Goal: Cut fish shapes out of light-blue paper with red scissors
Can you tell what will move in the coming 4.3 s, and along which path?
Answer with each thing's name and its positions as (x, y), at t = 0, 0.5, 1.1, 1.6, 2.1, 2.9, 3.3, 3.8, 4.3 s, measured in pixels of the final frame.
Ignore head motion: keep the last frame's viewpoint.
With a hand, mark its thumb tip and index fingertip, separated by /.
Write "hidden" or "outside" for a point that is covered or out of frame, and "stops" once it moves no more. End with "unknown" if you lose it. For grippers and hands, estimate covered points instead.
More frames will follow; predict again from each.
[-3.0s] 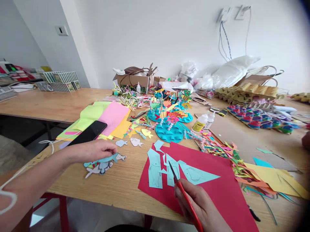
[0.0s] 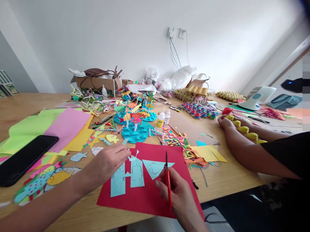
red-handled scissors: (168, 179) (161, 166) (181, 134) (155, 158) (141, 163) (187, 137) (167, 157) (146, 175) (152, 171)
light-blue paper piece with fish drawing: (118, 182) (118, 182) (118, 182) (118, 182) (118, 182) (118, 182) (118, 182) (119, 177) (119, 170)
light-blue paper scrap strip: (124, 142) (142, 150) hidden hidden hidden hidden hidden hidden hidden
left hand: (126, 156)/(132, 158) (143, 171)/(157, 164) (118, 173)/(128, 167) (125, 175)/(129, 178) (127, 170)/(131, 173) (137, 170)/(145, 163) (121, 162)/(129, 161) (114, 168)/(127, 161) (115, 159)/(118, 159)
right hand: (155, 180)/(159, 182) (149, 174)/(152, 169) (181, 139)/(182, 141) (154, 165)/(156, 164) (136, 171)/(141, 167) (187, 143)/(185, 144) (170, 164)/(167, 160) (151, 182)/(150, 181) (148, 178)/(150, 177)

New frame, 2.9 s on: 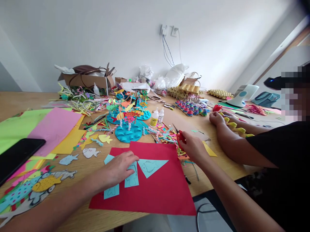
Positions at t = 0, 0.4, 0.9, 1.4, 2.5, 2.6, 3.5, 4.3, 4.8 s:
red-handled scissors: (180, 135) (160, 155) (140, 174) (146, 169) (139, 159) (136, 162) (128, 193) (129, 193) (130, 196)
light-blue paper piece with fish drawing: (112, 189) (112, 189) (107, 179) (106, 173) hidden hidden hidden hidden hidden
left hand: (131, 169)/(139, 162) (114, 163)/(122, 161) (107, 169)/(121, 161) (108, 160)/(111, 160) (116, 162)/(115, 169) (114, 162)/(112, 174) (113, 168)/(111, 172) (117, 167)/(112, 173) (116, 169)/(110, 178)
right hand: (179, 140)/(178, 141) (164, 161)/(161, 158) (146, 181)/(144, 180) (142, 177)/(144, 176) (121, 164)/(129, 158) (119, 166)/(127, 161) (116, 194)/(126, 207) (117, 188)/(121, 205) (119, 191)/(130, 209)

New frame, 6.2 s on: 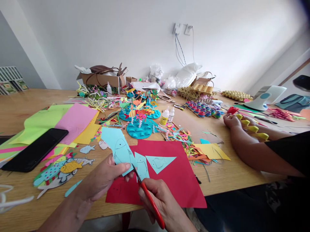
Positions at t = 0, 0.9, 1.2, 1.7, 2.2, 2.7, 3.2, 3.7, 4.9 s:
light-blue paper piece with fish drawing: (120, 148) (121, 148) (122, 148) (123, 148) (124, 147) (126, 149) (125, 148) (124, 149) (126, 151)
left hand: (134, 163)/(132, 169) (131, 163)/(125, 173) (132, 164)/(126, 173) (133, 162)/(126, 172) (135, 158)/(129, 170) (140, 160)/(132, 171) (140, 159)/(133, 170) (139, 159)/(132, 169) (140, 163)/(132, 173)
right hand: (136, 187)/(150, 204) (137, 191)/(150, 203) (138, 191)/(150, 204) (139, 189)/(152, 202) (138, 183)/(142, 202) (142, 182)/(138, 199) (141, 182)/(139, 199) (141, 180)/(138, 198) (140, 182)/(143, 200)

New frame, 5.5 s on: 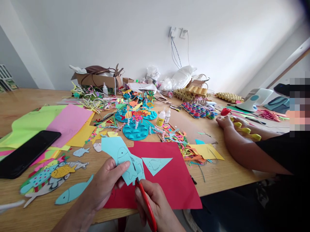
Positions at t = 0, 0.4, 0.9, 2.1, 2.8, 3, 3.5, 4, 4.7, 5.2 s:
red-handled scissors: (142, 190) (143, 190) (142, 191) (149, 189) (149, 187) (149, 187) (148, 192) (150, 195) (149, 199) (150, 200)
light-blue paper piece with fish drawing: (121, 154) (121, 154) (121, 155) (124, 162) (123, 179) (126, 183) (131, 184) (133, 187) (134, 189) (136, 190)
left hand: (132, 162)/(125, 174) (133, 163)/(124, 176) (134, 163)/(125, 174) (123, 160)/(115, 150) (130, 162)/(129, 173) (134, 164)/(129, 173) (134, 162)/(127, 172) (136, 164)/(128, 174) (138, 165)/(128, 177) (137, 165)/(129, 177)
right hand: (134, 185)/(138, 204) (134, 185)/(140, 204) (132, 187)/(141, 203) (141, 180)/(140, 199) (141, 181)/(140, 198) (140, 179)/(136, 195) (138, 184)/(133, 204) (140, 187)/(134, 211) (136, 186)/(128, 210) (138, 185)/(137, 204)

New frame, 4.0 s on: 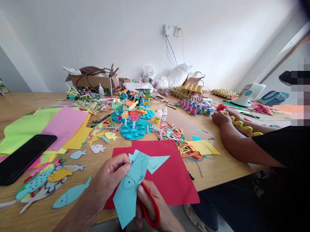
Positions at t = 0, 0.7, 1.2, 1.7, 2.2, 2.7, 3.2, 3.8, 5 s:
red-handled scissors: (148, 193) (147, 197) (148, 198) (148, 198) (148, 198) (148, 199) (147, 200) (145, 202) (136, 195)
light-blue paper piece with fish drawing: (130, 186) (132, 189) (134, 189) (134, 189) (133, 192) (131, 192) (126, 194) (117, 196) (107, 172)
left hand: (133, 164)/(125, 174) (135, 164)/(126, 177) (134, 165)/(126, 177) (134, 165)/(125, 177) (135, 167)/(127, 180) (135, 167)/(126, 179) (134, 170)/(125, 178) (130, 176)/(120, 181) (127, 162)/(123, 162)
right hand: (138, 185)/(133, 210) (134, 186)/(127, 209) (136, 184)/(136, 203) (136, 183)/(136, 210) (134, 185)/(127, 208) (133, 186)/(133, 210) (133, 185)/(134, 208) (133, 191)/(138, 210) (127, 181)/(127, 201)

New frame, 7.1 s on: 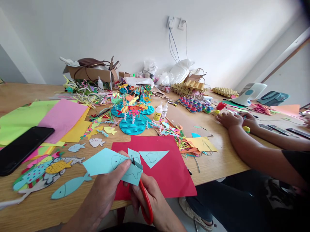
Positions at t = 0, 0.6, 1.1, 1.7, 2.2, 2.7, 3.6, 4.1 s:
light-blue paper piece with fish drawing: (112, 164) (112, 164) (112, 163) (112, 161) (113, 158) (114, 157) stops
left hand: (130, 158)/(124, 168) (131, 159)/(126, 169) (130, 158)/(126, 164) (128, 160)/(125, 166) (130, 160)/(121, 167) (129, 159)/(125, 165) (130, 161)/(122, 168) (128, 162)/(131, 161)
right hand: (131, 180)/(124, 192) (132, 180)/(125, 191) (131, 177)/(134, 196) (132, 179)/(136, 199) (132, 180)/(140, 201) (131, 179)/(138, 200) (131, 179)/(139, 200) (131, 183)/(141, 203)

